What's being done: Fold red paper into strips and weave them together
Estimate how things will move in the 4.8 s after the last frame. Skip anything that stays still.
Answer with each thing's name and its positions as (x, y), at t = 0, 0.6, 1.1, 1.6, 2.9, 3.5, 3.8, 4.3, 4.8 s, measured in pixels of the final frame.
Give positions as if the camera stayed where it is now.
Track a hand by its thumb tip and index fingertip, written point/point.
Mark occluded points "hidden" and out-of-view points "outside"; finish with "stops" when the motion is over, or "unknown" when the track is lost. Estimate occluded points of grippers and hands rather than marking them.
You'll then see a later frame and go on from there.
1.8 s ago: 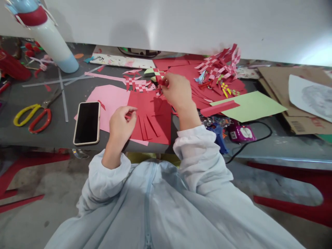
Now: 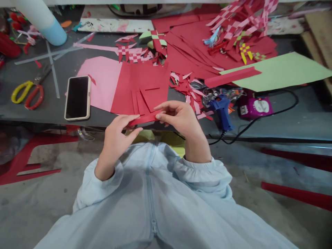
folded red paper strip: (144, 119) (140, 123) (144, 122) (144, 126) (131, 119) (147, 116) (156, 106) stops
left hand: (141, 128)/(139, 117) (138, 127)/(138, 124) (140, 125)/(138, 129) (142, 133)/(143, 130) (122, 120)/(127, 111) (127, 119)/(126, 110) (138, 119)/(138, 111) (136, 115)/(137, 111) (136, 112)/(136, 111)
right hand: (154, 118)/(154, 111) (147, 121)/(147, 119) (144, 132)/(149, 122) (147, 128)/(149, 127) (130, 127)/(132, 119) (145, 116)/(148, 122) (156, 110)/(158, 114) (157, 111)/(159, 116) (159, 110)/(162, 116)

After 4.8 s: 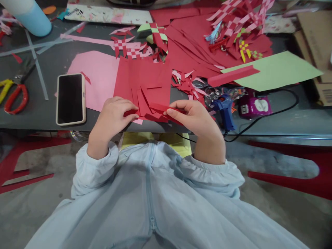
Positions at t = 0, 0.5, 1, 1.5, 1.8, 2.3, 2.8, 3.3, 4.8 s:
folded red paper strip: (163, 109) (146, 113) (139, 108) (135, 109) (136, 108) (140, 112) (137, 109) (138, 104) (141, 98)
left hand: (138, 114)/(138, 113) (135, 104)/(137, 108) (135, 103)/(135, 107) (128, 109)/(130, 109) (133, 115)/(133, 107) (138, 117)/(136, 110) (135, 116)/(133, 105) (137, 117)/(140, 111) (141, 116)/(142, 107)
right hand: (165, 112)/(167, 118) (148, 113)/(152, 119) (143, 106)/(145, 111) (144, 106)/(146, 112) (144, 107)/(146, 112) (144, 111)/(145, 115) (145, 106)/(147, 111) (144, 102)/(146, 107) (146, 97)/(144, 85)

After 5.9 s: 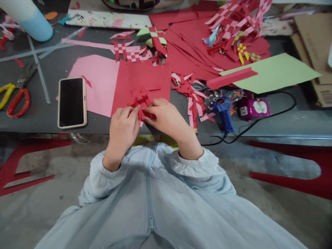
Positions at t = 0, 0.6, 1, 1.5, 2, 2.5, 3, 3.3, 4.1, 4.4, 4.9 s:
folded red paper strip: (140, 102) (140, 102) (140, 102) (141, 103) (142, 103) (140, 103) (140, 103) (142, 102) (144, 99) (146, 102) (147, 104)
short red paper strip: (146, 97) (146, 97) (146, 97) (146, 97) (146, 97) (147, 98) (147, 100) (153, 104) stops
right hand: (143, 116)/(144, 115) (147, 107)/(145, 110) (145, 107)/(148, 108) (144, 108)/(151, 108) (148, 95)/(152, 107) (145, 102)/(148, 106) (149, 107)/(147, 110) (152, 102)/(151, 103) (152, 97)/(152, 97) (161, 97)/(156, 93) (152, 115)/(155, 110)

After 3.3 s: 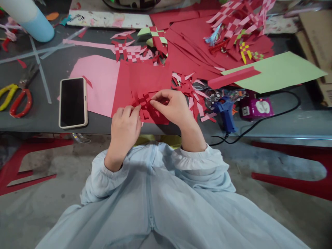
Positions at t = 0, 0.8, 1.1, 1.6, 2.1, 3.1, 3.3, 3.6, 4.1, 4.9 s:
folded red paper strip: (142, 102) (144, 99) (146, 102) (148, 104) (148, 104) (150, 104) (150, 103) (150, 103) (148, 102) (150, 100)
right hand: (152, 102)/(151, 104) (153, 97)/(152, 97) (162, 97)/(156, 93) (153, 115)/(156, 110) (158, 112)/(156, 111) (159, 110)/(157, 104) (159, 111)/(158, 104) (156, 110)/(154, 107) (152, 106)/(153, 104) (164, 100)/(155, 90)

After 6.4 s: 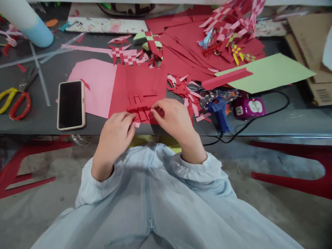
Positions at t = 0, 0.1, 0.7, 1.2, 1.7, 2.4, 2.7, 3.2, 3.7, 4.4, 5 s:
folded red paper strip: (140, 109) (140, 110) (139, 110) (139, 108) (140, 106) (140, 108) (140, 110) (140, 109) (141, 109) (143, 105) (144, 104)
short red paper strip: (132, 104) (132, 104) (132, 104) (132, 104) (132, 104) (127, 100) (128, 101) (127, 101) (126, 101) (131, 102) (132, 102)
left hand: (134, 123)/(135, 116) (133, 124)/(135, 117) (128, 121)/(134, 110) (129, 121)/(134, 110) (131, 120)/(136, 110) (131, 121)/(135, 105) (131, 122)/(134, 105) (131, 122)/(135, 105) (130, 122)/(134, 105) (131, 123)/(136, 104) (131, 123)/(136, 110)
right hand: (153, 110)/(152, 111) (154, 108)/(152, 108) (146, 112)/(147, 110) (151, 106)/(148, 107) (151, 103)/(148, 102) (150, 101)/(147, 96) (145, 121)/(146, 115) (147, 111)/(144, 113) (150, 112)/(146, 112) (151, 101)/(150, 99) (152, 93)/(152, 91)

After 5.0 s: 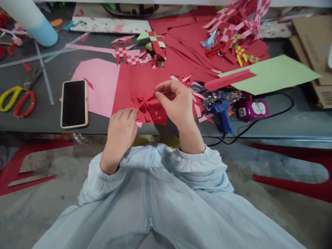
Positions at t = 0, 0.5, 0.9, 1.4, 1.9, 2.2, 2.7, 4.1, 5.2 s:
left hand: (134, 122)/(138, 110) (136, 123)/(140, 111) (137, 123)/(140, 111) (141, 122)/(142, 109) (145, 122)/(143, 111) (144, 122)/(142, 114) (138, 123)/(140, 114) (149, 130)/(151, 120) (140, 126)/(144, 118)
right hand: (155, 93)/(155, 91) (156, 94)/(155, 91) (157, 95)/(155, 92) (156, 97)/(154, 95) (151, 101)/(157, 96) (157, 106)/(159, 93) (160, 105)/(158, 95) (157, 104)/(156, 100) (162, 100)/(159, 96)

